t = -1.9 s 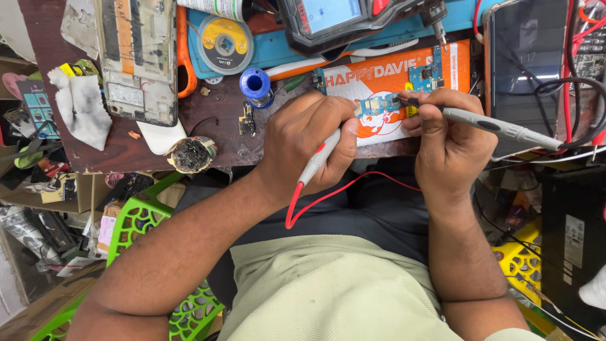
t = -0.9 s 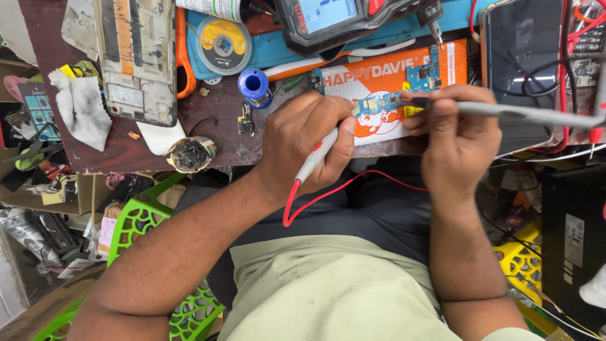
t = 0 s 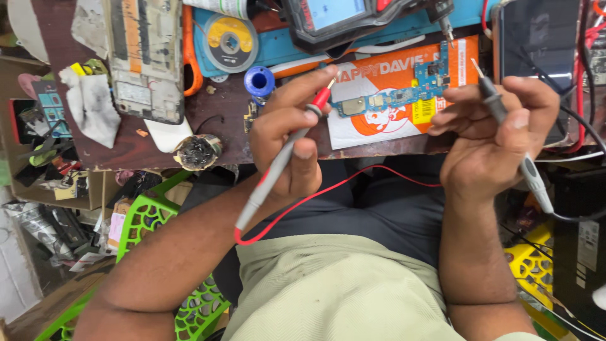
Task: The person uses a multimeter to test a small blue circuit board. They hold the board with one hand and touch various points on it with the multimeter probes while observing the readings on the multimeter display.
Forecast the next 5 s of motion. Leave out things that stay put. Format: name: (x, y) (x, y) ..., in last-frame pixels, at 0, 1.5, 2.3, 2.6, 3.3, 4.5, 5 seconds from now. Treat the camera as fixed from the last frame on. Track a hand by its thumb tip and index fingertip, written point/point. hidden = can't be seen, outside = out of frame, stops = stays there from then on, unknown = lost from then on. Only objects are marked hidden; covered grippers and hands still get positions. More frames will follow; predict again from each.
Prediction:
blue circuit board: (393, 97) (435, 103) (423, 69) (428, 62) (416, 84) stops
grey multimeter probe with red lead: (282, 159) (280, 137) (290, 131) (294, 128) (301, 153) (308, 170) (305, 152)
grey multimeter probe with black lead: (513, 137) (430, 158) (408, 154) (395, 138) (473, 170) (487, 188) (437, 182)
orange and white printed packet: (404, 93) (404, 93) (409, 119) (409, 117) stops
left hand: (316, 141)/(314, 110) (312, 108)/(311, 103) (326, 102)/(326, 103) (327, 101)/(327, 99) (341, 130)/(341, 129) (346, 158)/(348, 151) (345, 133)/(343, 134)
right hand: (521, 117)/(508, 92) (401, 118)/(415, 134) (367, 120)/(390, 118) (359, 97)/(381, 100) (464, 135)/(456, 115) (443, 149)/(423, 141) (388, 147)/(403, 139)

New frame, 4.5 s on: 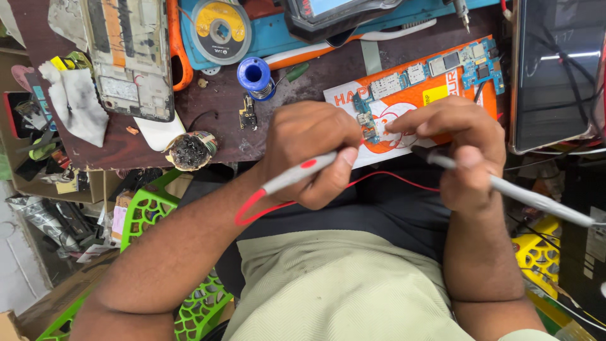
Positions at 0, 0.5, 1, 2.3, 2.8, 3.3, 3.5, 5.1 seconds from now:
grey multimeter probe with red lead: (309, 167) (305, 147) (302, 135) (313, 142) (317, 139) (315, 133) stops
grey multimeter probe with black lead: (500, 186) (445, 178) (436, 173) (438, 176) (442, 177) (441, 176) (445, 177) (453, 176)
left hand: (349, 153)/(351, 146) (347, 127)/(345, 128) (344, 108)/(343, 110) (352, 116)/(350, 120) (355, 118)/(350, 122) (354, 116)/(351, 119) (355, 113)/(352, 117) (356, 111)/(353, 113)
right hand: (454, 143)/(431, 134) (393, 140)/(410, 131) (383, 126)/(400, 124) (392, 131)/(409, 127) (390, 133)/(405, 131) (390, 132)/(406, 130) (395, 130)/(412, 128) (389, 136)/(404, 140)

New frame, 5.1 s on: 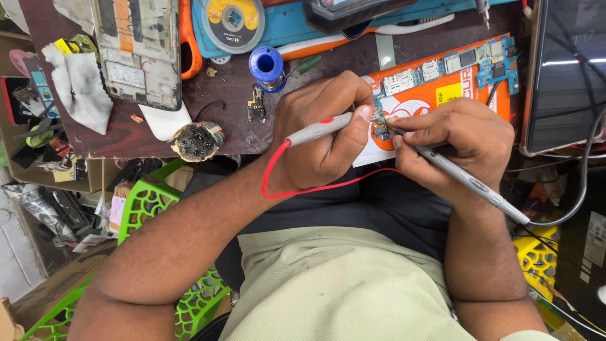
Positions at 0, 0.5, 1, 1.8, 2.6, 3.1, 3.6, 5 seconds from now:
blue circuit board: (437, 70) (437, 70) (437, 70) (437, 70) (417, 78) (403, 96) (399, 100) (407, 99)
grey multimeter probe with red lead: (326, 126) (326, 125) (324, 127) (315, 129) (298, 150) (306, 143) (313, 126) (337, 130)
grey multimeter probe with black lead: (461, 176) (460, 175) (459, 173) (531, 174) (491, 133) (476, 152) (485, 169) (469, 169)
left hand: (366, 107)/(363, 108) (367, 107)/(362, 108) (366, 107)/(360, 110) (359, 108)/(356, 112) (347, 120)/(343, 118) (355, 111)/(350, 100) (373, 105)/(371, 84) (389, 120)/(391, 99)
right hand: (397, 133)/(413, 138) (397, 135)/(412, 138) (395, 135)/(412, 137) (484, 124)/(503, 109) (458, 82)/(492, 92) (420, 120)/(462, 106) (464, 129)/(480, 111) (425, 128)/(444, 121)

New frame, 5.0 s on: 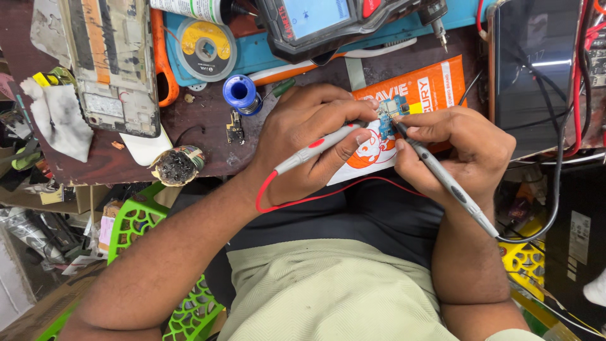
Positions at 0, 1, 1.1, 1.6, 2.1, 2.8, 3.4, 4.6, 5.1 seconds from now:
grey multimeter probe with black lead: (446, 179) (447, 179) (447, 179) (446, 177) (447, 177) (447, 174) (529, 168) (469, 191) (466, 188)
right hand: (402, 141)/(420, 134) (400, 140)/(421, 134) (400, 140)/(420, 134) (399, 139)/(419, 136) (400, 140)/(418, 134) (398, 138)/(417, 134) (525, 117)/(513, 109) (402, 143)/(420, 142) (400, 147)/(416, 140)

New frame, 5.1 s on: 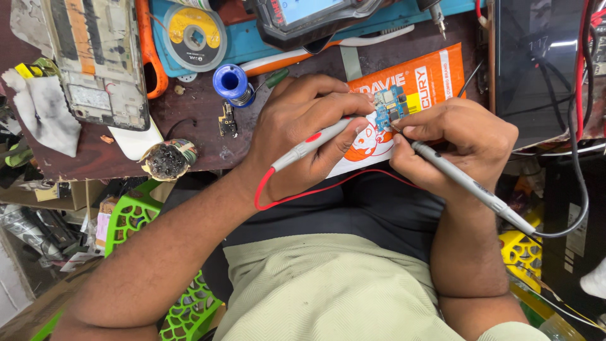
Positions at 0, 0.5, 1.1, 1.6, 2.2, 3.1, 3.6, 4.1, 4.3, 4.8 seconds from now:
blue circuit board: (380, 108) (380, 107) (381, 105) (382, 106) (381, 106) (381, 106) (381, 105) (381, 105) (380, 105) (351, 111)
grey multimeter probe with red lead: (314, 142) (317, 141) (321, 139) (322, 138) (322, 138) (320, 138) (320, 138) (320, 139) (316, 139) (243, 169)
left hand: (364, 124)/(363, 107) (364, 125)/(364, 107) (366, 126)/(366, 107) (367, 126)/(367, 106) (368, 124)/(368, 107) (366, 124)/(366, 107) (366, 124)/(365, 107) (367, 124)/(367, 107) (364, 124)/(362, 108) (275, 151)/(294, 129)

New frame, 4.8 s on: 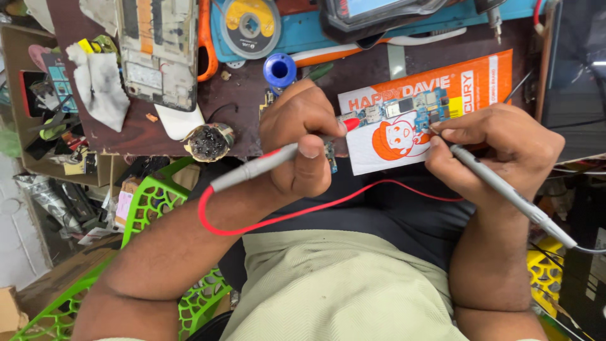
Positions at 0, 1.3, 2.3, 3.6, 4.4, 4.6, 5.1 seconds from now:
blue circuit board: (390, 112) (390, 112) (390, 112) (390, 112) (390, 112) (396, 108) (401, 98)
grey multimeter probe with red lead: (279, 157) (288, 130) (287, 130) (276, 130) (275, 130) (313, 134) (341, 135)
grey multimeter probe with black lead: (502, 188) (553, 184) (551, 184) (527, 179) (528, 184) (547, 186) (590, 148)
left hand: (315, 142)/(330, 123) (326, 127)/(330, 107) (322, 122)/(329, 107) (309, 130)/(323, 108) (311, 128)/(325, 102) (357, 131)/(356, 108) (394, 134)/(378, 112)
right hand: (433, 137)/(453, 138) (528, 117)/(496, 130) (508, 107)/(489, 101) (476, 109)/(500, 126) (498, 118)/(486, 129) (517, 115)/(489, 127) (545, 58)/(496, 91)

